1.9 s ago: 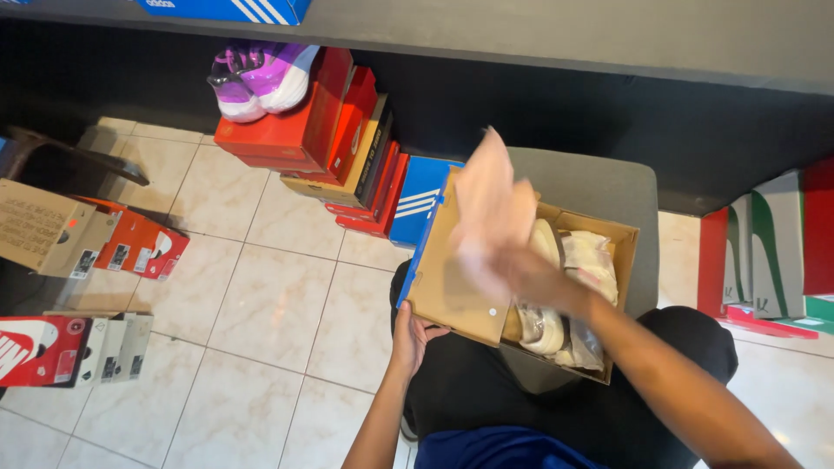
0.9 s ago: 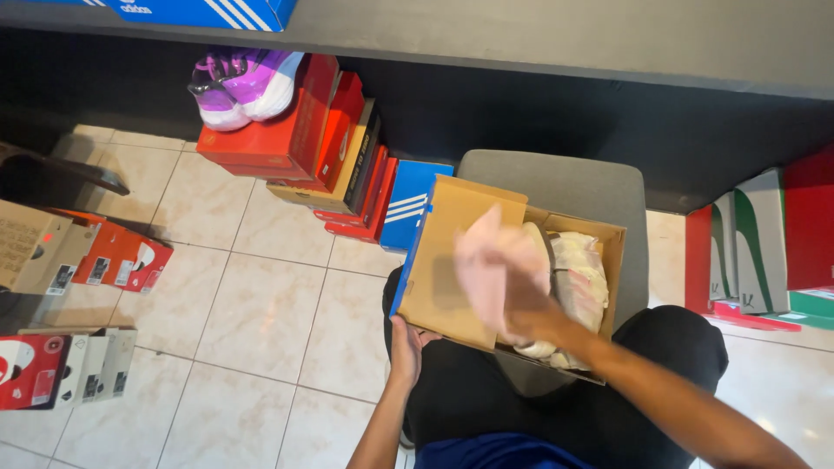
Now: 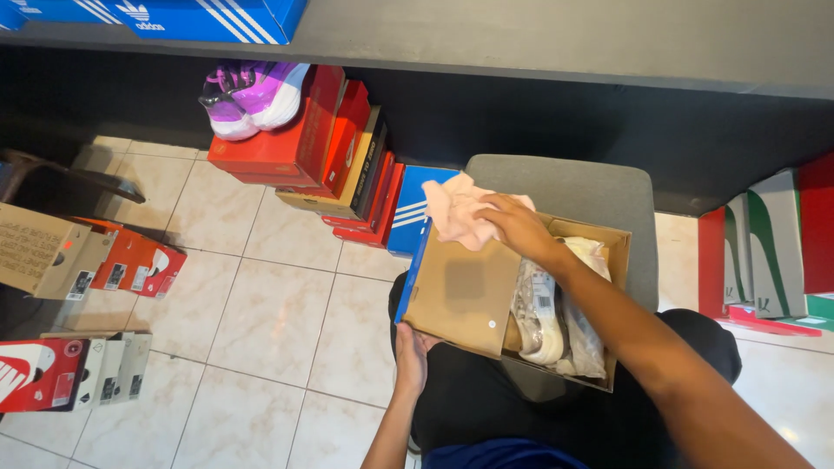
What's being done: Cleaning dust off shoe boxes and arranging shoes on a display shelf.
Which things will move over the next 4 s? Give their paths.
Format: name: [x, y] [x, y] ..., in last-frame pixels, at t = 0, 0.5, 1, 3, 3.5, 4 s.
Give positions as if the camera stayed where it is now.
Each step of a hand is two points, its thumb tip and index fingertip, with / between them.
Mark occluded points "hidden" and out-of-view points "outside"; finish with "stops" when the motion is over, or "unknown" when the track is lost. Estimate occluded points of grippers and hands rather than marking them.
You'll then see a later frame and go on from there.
pink cleaning cloth: [464, 211] [468, 312] [450, 227] [408, 309] [453, 293] [446, 307]
right hand: [492, 229]/[475, 218] [479, 337]/[465, 336] [462, 242]/[446, 225] [420, 303]/[414, 303] [477, 308]/[474, 270] [456, 328]/[441, 305]

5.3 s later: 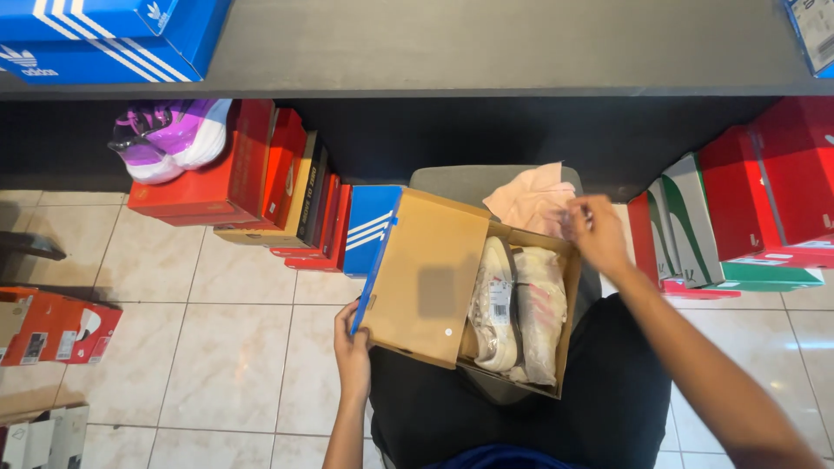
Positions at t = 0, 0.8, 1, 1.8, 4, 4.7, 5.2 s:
pink cleaning cloth: [532, 201] [571, 214] stops
blue Adidas shoe box: [469, 292] [525, 301] [530, 303] [526, 272] [657, 272] outside outside
cream sneaker with pink stripes: [494, 304] [618, 292] [763, 317] [632, 271] [659, 275] outside outside
left hand: [364, 328]/[359, 303] [500, 388]/[464, 334] [563, 403]/[557, 357] [457, 306]/[444, 298] [484, 254]/[464, 196] outside outside
right hand: [567, 212]/[563, 209] [668, 298]/[688, 275] outside [703, 270]/[724, 252] [686, 249]/[682, 191] [733, 74]/[765, 16] [743, 69]/[777, 12]

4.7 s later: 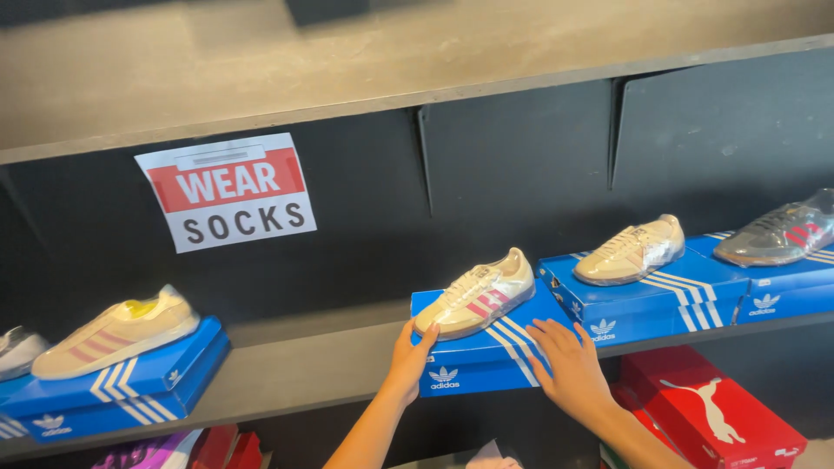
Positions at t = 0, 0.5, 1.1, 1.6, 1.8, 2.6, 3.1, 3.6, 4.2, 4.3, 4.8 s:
pink cleaning cloth: [493, 460] [493, 460] outside outside outside outside outside outside outside outside outside
blue Adidas shoe box: [489, 341] [504, 342] [515, 350] stops
cream sneaker with pink stripes: [476, 297] [487, 297] hidden hidden hidden hidden hidden [473, 339] [473, 339] [473, 339] hidden
left hand: [436, 322]/[425, 317] [455, 323]/[429, 309] outside outside outside outside outside outside outside outside outside
right hand: [531, 355]/[530, 327] [545, 351]/[540, 323] outside outside outside outside outside outside outside outside outside

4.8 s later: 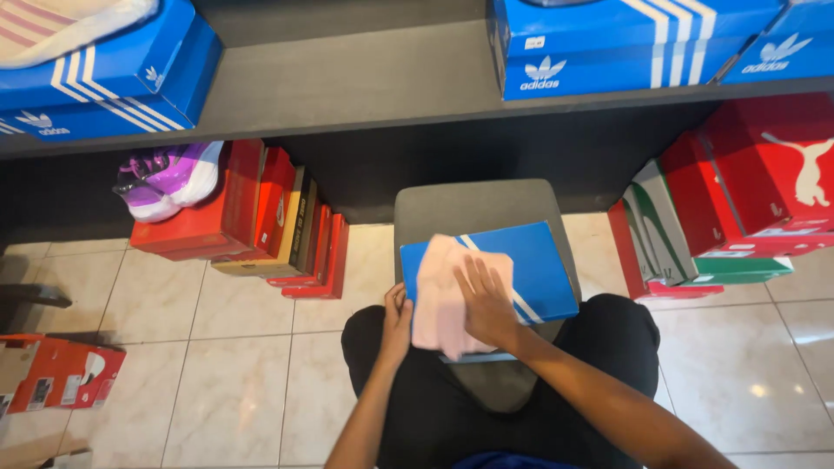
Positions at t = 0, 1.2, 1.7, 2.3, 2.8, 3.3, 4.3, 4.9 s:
pink cleaning cloth: [456, 294] [492, 273] [504, 261] [478, 289] [455, 301] [486, 237] [511, 252] [466, 311]
blue Adidas shoe box: [493, 284] [460, 288] [485, 295] [488, 292] [490, 294] [491, 297] [489, 294] [494, 290]
left hand: [401, 296]/[399, 284] [399, 266]/[378, 262] [446, 266]/[428, 248] [411, 279]/[435, 269] [404, 292]/[426, 278] [409, 284]/[436, 272] [454, 286]/[430, 262] [394, 338]/[395, 319]
right hand: [469, 309]/[454, 264] [493, 268]/[512, 269] [514, 262]/[520, 263] [455, 304]/[448, 268] [432, 321]/[422, 285] [472, 234]/[480, 203] [507, 238]/[524, 237] [446, 337]/[433, 302]

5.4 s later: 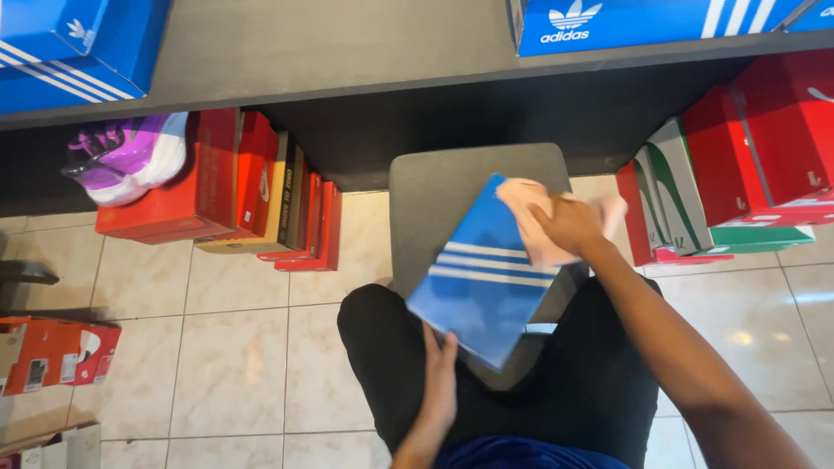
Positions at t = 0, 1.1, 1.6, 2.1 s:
pink cleaning cloth: [545, 221] [439, 249] [562, 225] [540, 317]
blue Adidas shoe box: [489, 271] [504, 274] [502, 269] [474, 257]
left hand: [452, 335]/[427, 315] [381, 292]/[372, 267] [473, 357]/[473, 339] [444, 266]/[416, 247]
right hand: [530, 207]/[550, 211] [400, 278]/[393, 262] [547, 207]/[556, 216] [521, 312]/[545, 289]

